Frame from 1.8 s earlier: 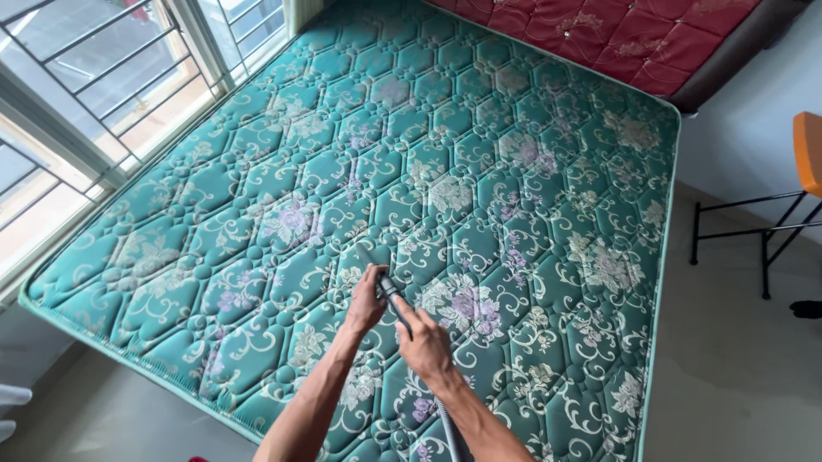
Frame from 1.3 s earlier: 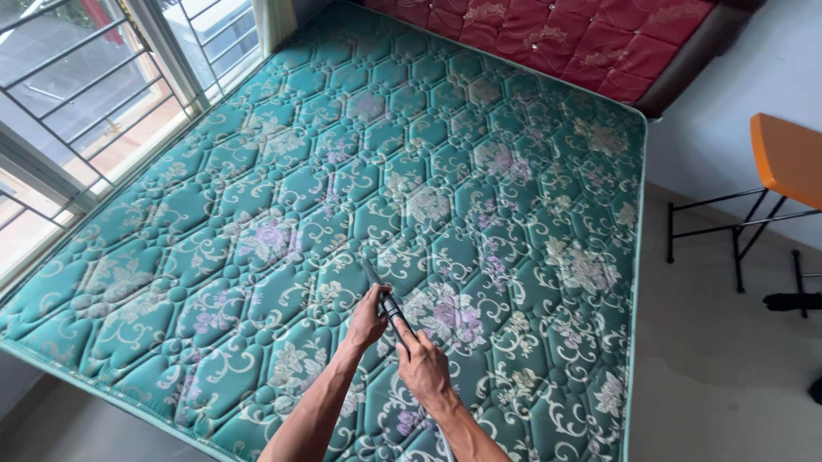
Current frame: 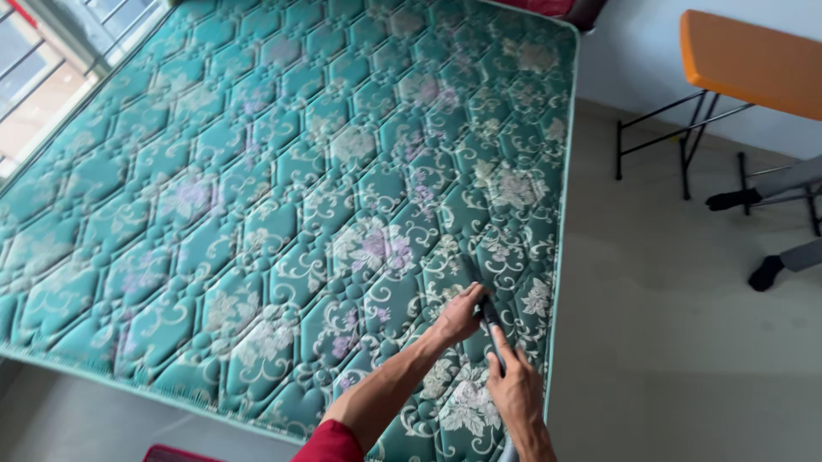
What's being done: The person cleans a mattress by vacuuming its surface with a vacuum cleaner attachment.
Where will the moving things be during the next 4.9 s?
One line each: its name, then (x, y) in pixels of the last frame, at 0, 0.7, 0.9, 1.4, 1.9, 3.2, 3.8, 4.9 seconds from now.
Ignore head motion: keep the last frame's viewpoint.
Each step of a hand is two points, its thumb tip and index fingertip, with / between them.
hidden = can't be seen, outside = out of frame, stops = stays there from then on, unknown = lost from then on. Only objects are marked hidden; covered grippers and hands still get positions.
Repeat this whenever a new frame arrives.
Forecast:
vacuum hose with black nozzle attachment: (488, 312) (364, 252) (295, 226) (261, 210) (337, 240) (474, 324) (319, 243) (300, 224)
left hand: (482, 315)/(489, 295) (371, 261)/(368, 234) (304, 239)/(298, 211) (264, 219)/(261, 196) (335, 249)/(337, 224) (465, 325)/(475, 303) (325, 255)/(322, 229) (304, 233)/(302, 211)
right hand: (491, 356)/(497, 325) (363, 290)/(363, 260) (294, 261)/(292, 230) (265, 241)/(260, 215) (337, 273)/(334, 243) (473, 369)/(478, 336) (320, 279)/(316, 247) (303, 256)/(298, 226)

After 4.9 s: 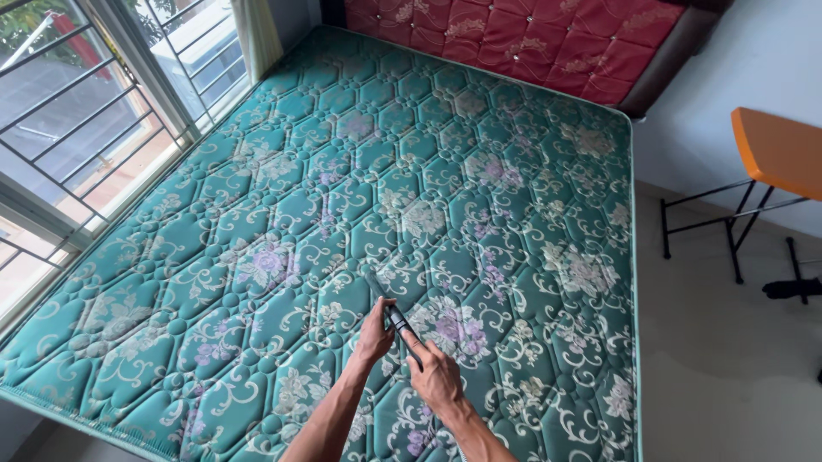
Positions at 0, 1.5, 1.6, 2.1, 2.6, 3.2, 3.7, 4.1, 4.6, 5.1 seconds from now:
vacuum hose with black nozzle attachment: (397, 320) (571, 397) (543, 384) (372, 327) (357, 335) (452, 368) (572, 424) (620, 445) (479, 398) (354, 350)
left hand: (393, 324)/(392, 301) (560, 400)/(563, 374) (530, 390)/(532, 361) (366, 334)/(363, 308) (348, 336)/(346, 314) (440, 367)/(439, 345) (542, 416)/(552, 391) (592, 433)/(605, 411) (466, 399)/(472, 371) (344, 353)/(349, 327)
right hand: (409, 360)/(405, 328) (594, 451)/(592, 413) (563, 440)/(561, 402) (388, 368)/(384, 334) (373, 371)/(365, 341) (473, 412)/(464, 379) outside/(594, 443) outside (499, 454)/(496, 416) (369, 388)/(363, 357)

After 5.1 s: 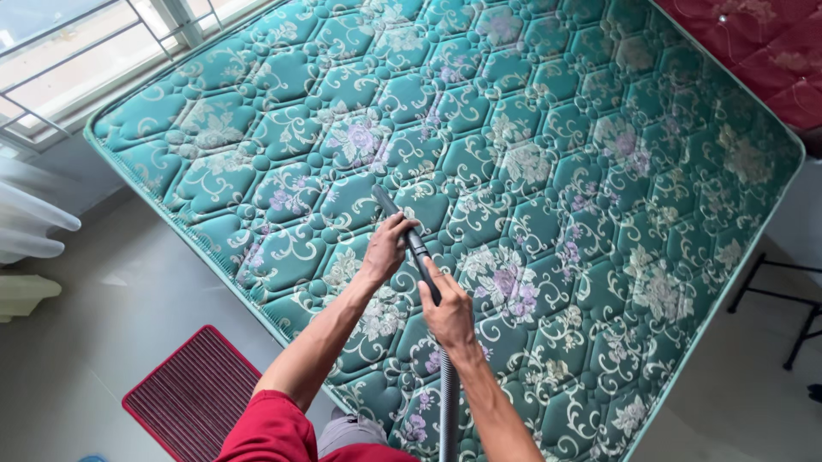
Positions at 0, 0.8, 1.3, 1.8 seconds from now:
vacuum hose with black nozzle attachment: (416, 245) (442, 269) (520, 356) (584, 424)
left hand: (401, 243)/(417, 223) (425, 262)/(437, 242) (495, 345)/(515, 329) (560, 404)/(584, 394)
right hand: (421, 284)/(427, 255) (448, 308)/(452, 279) (532, 407)/(539, 377) outside/(599, 444)

